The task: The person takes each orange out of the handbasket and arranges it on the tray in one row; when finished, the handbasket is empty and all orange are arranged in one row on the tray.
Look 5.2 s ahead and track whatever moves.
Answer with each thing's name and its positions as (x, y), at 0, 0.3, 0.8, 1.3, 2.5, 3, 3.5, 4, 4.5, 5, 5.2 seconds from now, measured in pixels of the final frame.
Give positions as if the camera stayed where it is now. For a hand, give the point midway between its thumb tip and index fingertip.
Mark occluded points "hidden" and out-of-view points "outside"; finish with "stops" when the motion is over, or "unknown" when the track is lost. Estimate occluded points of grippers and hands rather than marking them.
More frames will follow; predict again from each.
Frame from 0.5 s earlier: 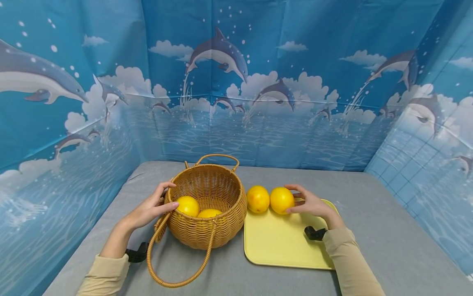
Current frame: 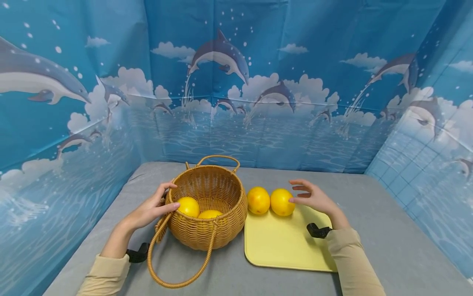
right hand: (297, 191) (288, 181) (254, 171) (225, 180) (218, 210) (218, 208) (220, 211) (221, 208) (220, 212) (220, 205) (218, 211)

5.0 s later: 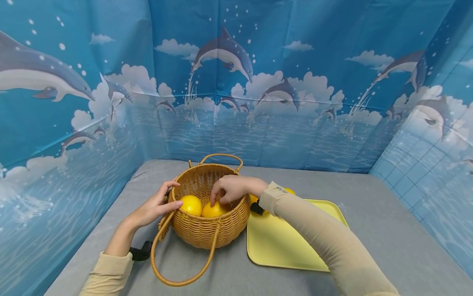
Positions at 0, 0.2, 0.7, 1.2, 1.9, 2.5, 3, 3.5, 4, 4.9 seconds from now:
orange: (214, 210) (213, 210) (214, 208) (213, 208) (213, 207) (214, 207) (213, 206) (214, 206) (211, 201) (260, 171)
right hand: (223, 204) (221, 209) (221, 200) (218, 206) (219, 207) (219, 205) (219, 205) (220, 207) (218, 201) (269, 169)

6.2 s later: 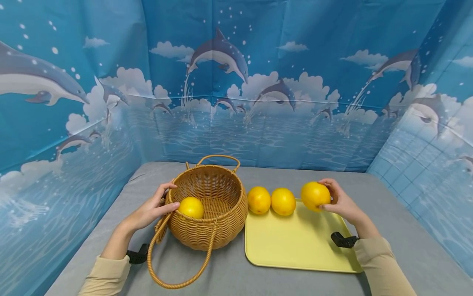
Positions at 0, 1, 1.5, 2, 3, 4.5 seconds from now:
orange: (316, 197) (313, 205) (308, 204) stops
right hand: (326, 194) (322, 202) (317, 200) (317, 200) (307, 180) (207, 193)

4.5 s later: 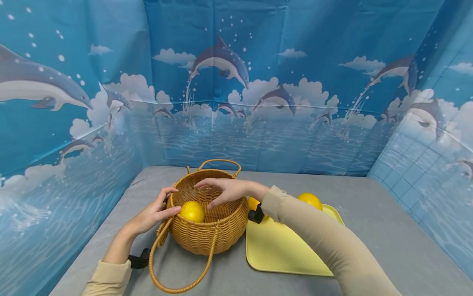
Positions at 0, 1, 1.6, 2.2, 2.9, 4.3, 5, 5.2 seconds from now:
orange: (191, 212) (192, 213) (195, 212) (200, 212) (202, 211) (206, 212) (209, 213) (210, 211)
right hand: (209, 196) (205, 213) (206, 213) (211, 210) (211, 208) (215, 211) stops

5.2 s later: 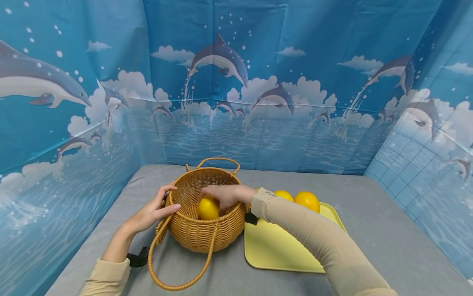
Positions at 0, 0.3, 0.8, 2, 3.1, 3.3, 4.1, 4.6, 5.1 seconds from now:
orange: (208, 209) (208, 208) (207, 208) (206, 209) (258, 166) (283, 166) (339, 203) (335, 213) (332, 208)
right hand: (217, 207) (215, 207) (211, 206) (211, 206) (269, 159) (295, 160) (351, 195) (344, 202) (342, 202)

